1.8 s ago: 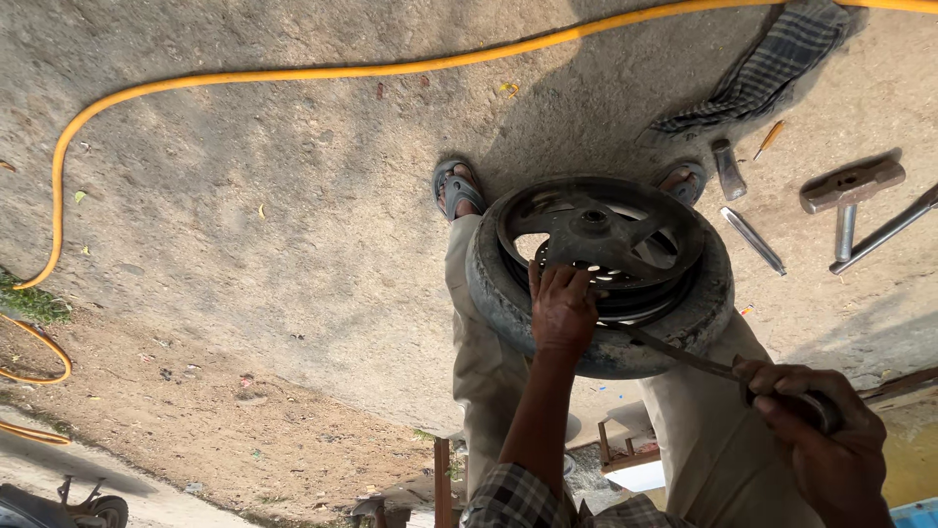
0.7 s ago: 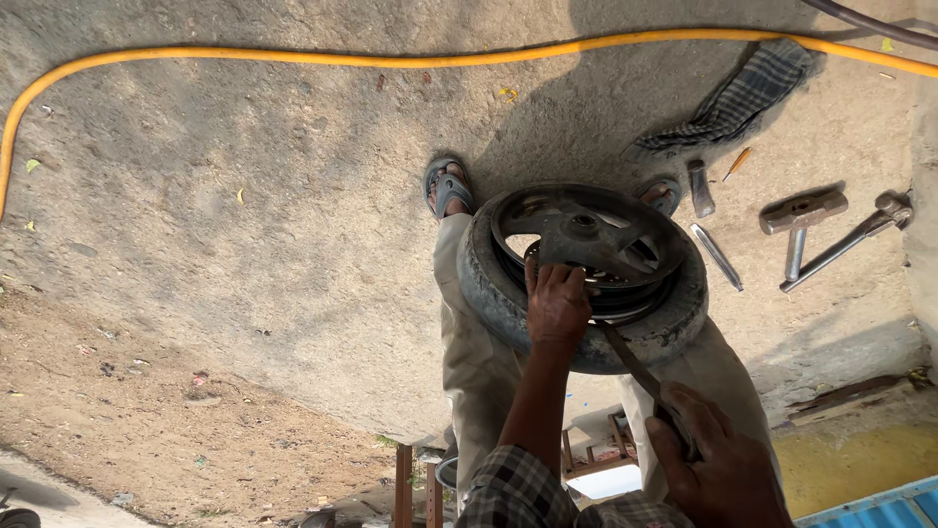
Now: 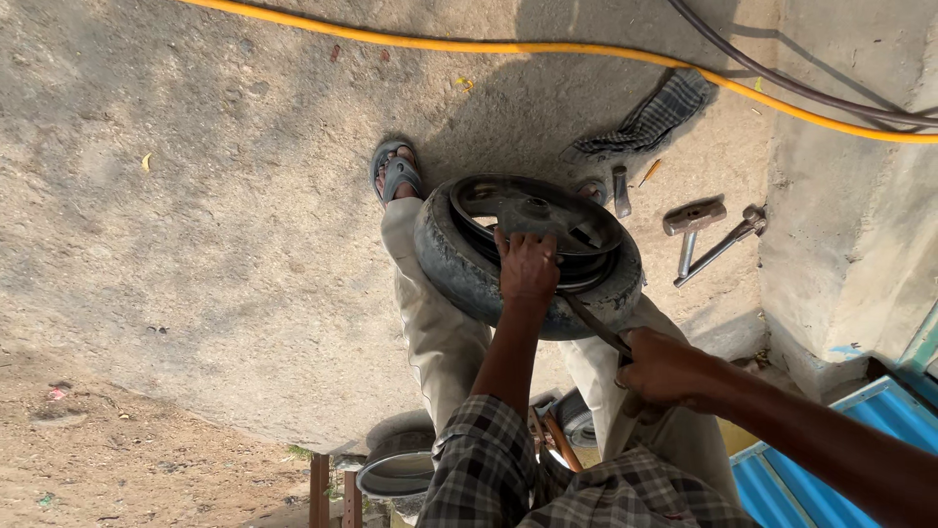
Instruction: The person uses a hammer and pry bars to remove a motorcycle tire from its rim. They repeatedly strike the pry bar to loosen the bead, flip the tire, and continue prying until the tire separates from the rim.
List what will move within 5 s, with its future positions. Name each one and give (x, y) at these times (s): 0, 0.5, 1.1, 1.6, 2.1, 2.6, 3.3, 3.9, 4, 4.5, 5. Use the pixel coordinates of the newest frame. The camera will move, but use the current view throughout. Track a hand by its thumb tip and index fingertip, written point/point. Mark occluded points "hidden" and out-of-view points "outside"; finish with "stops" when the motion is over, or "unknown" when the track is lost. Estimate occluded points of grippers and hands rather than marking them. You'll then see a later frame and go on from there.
black wheel rim with brake disc: (535, 230) (538, 209) (585, 217) (636, 212) (611, 241) (445, 250) (339, 257) (362, 242) (362, 233) (380, 237) (380, 237)
worn motorcycle tire: (528, 267) (529, 253) (583, 282) (671, 298) (661, 342) (640, 300) (562, 250) (513, 282) (509, 282) (490, 279) (312, 69)
dark pry bar with looped end: (601, 330) (586, 338) (610, 316) (728, 325) (741, 338) (756, 300) (631, 271) (518, 326) (509, 329) (438, 315) (214, 264)
left hand: (539, 260)/(545, 250) (556, 231)/(557, 226) (602, 193)/(588, 179) (613, 250)/(605, 239) (599, 279)/(586, 277) (444, 289)/(448, 299) (317, 308)/(318, 302) (386, 324)/(398, 298) (382, 324)/(396, 293) (392, 361)/(413, 348) (408, 459)/(422, 449)
right hand: (624, 378)/(626, 374) (596, 408)/(609, 364) (596, 366)/(611, 351) (656, 376)/(664, 376) (673, 364)/(684, 368) (673, 323)/(684, 325) (603, 256)/(601, 255) (544, 305)/(536, 293) (541, 314)/(532, 298) (479, 309)/(481, 295) (325, 237)/(326, 223)

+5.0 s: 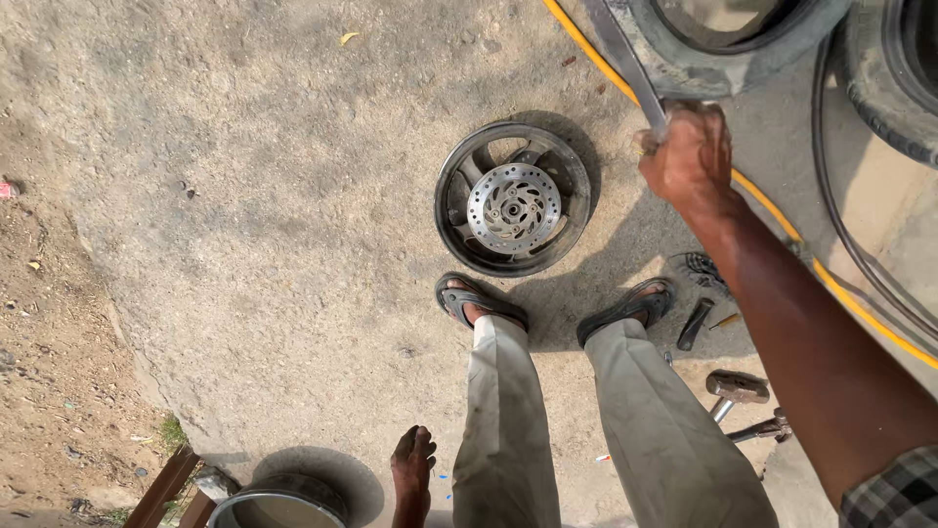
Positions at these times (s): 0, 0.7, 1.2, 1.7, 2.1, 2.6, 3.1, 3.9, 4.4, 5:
black wheel rim with brake disc: (513, 201) (513, 201) (513, 201) (513, 201) (513, 201) (513, 201) (513, 201) (513, 201) (513, 201) (584, 172)
worn motorcycle tire: (728, 26) (687, 20) stops
dark pry bar with looped end: (633, 70) (681, 390) (748, 369) (710, 316) (706, 342) (724, 352) stops
yellow-handled screwdriver: (723, 323) (723, 323) (723, 323) (723, 323) (723, 323) (723, 323) hidden hidden hidden (783, 285)
checkered cloth rag: (701, 270) (701, 270) (701, 270) (701, 270) (701, 270) (830, 286) (815, 317) stops
left hand: (423, 421)/(428, 423) (582, 357)/(603, 338) (508, 322)/(555, 304) (608, 295)/(592, 261) (604, 288)/(604, 265) (606, 288)/(597, 265) (615, 274)/(585, 255) (623, 281)/(604, 266) (633, 278)/(624, 256) (624, 256)/(626, 234)
right hand: (653, 140)/(668, 130) (649, 419)/(656, 387) (726, 397)/(728, 403) (681, 354)/(693, 352) (668, 342)/(691, 340) (808, 278)/(814, 276) (747, 293)/(743, 291) (730, 301)/(736, 295) (760, 305)/(765, 297) (763, 319)/(764, 309)

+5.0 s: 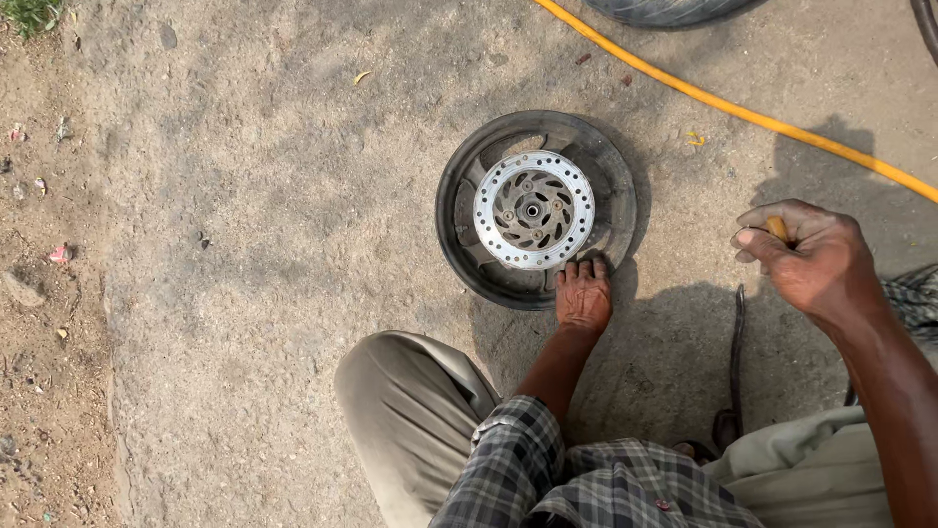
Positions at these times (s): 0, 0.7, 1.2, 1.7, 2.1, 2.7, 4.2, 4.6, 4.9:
black wheel rim with brake disc: (536, 210) (526, 160) (586, 179) (648, 178) (647, 176) (643, 179) (642, 201) stops
yellow-handled screwdriver: (775, 230) (774, 225) (780, 254) (635, 262) (629, 254) (621, 263) (646, 255) stops
left hand: (593, 285)/(589, 259) (517, 134)/(520, 150) (556, 137)/(566, 154) (616, 118)/(624, 139) (619, 102)/(625, 117) (623, 104)/(631, 124) (637, 117)/(642, 136) (641, 119)/(645, 141) (644, 123)/(650, 140)
right hand: (740, 237)/(740, 231) (745, 232)/(749, 217) (750, 261)/(750, 253) (618, 260)/(622, 257) (613, 260)/(625, 261) (605, 273)/(611, 268) (632, 259)/(640, 260) stops

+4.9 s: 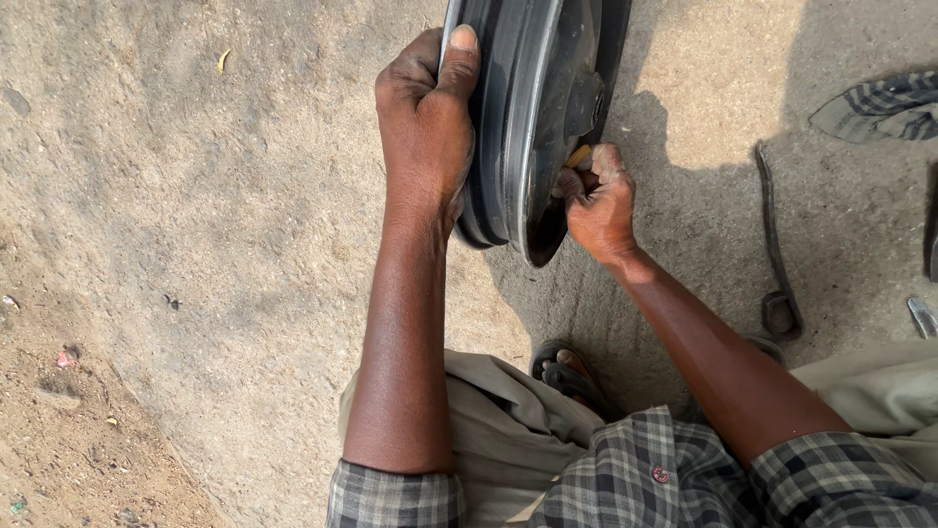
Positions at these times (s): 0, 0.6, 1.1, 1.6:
black wheel rim with brake disc: (531, 117) (531, 116) (545, 92) (597, 87)
yellow-handled screwdriver: (577, 157) (573, 163) (644, 102) (685, 97)
left hand: (462, 37)/(489, 48) (469, 44)/(494, 62) (526, 57)/(540, 67) (496, 118)/(515, 146)
right hand: (562, 172)/(573, 168) (559, 177)/(569, 167) (632, 110)/(627, 96) (626, 112)/(635, 119)

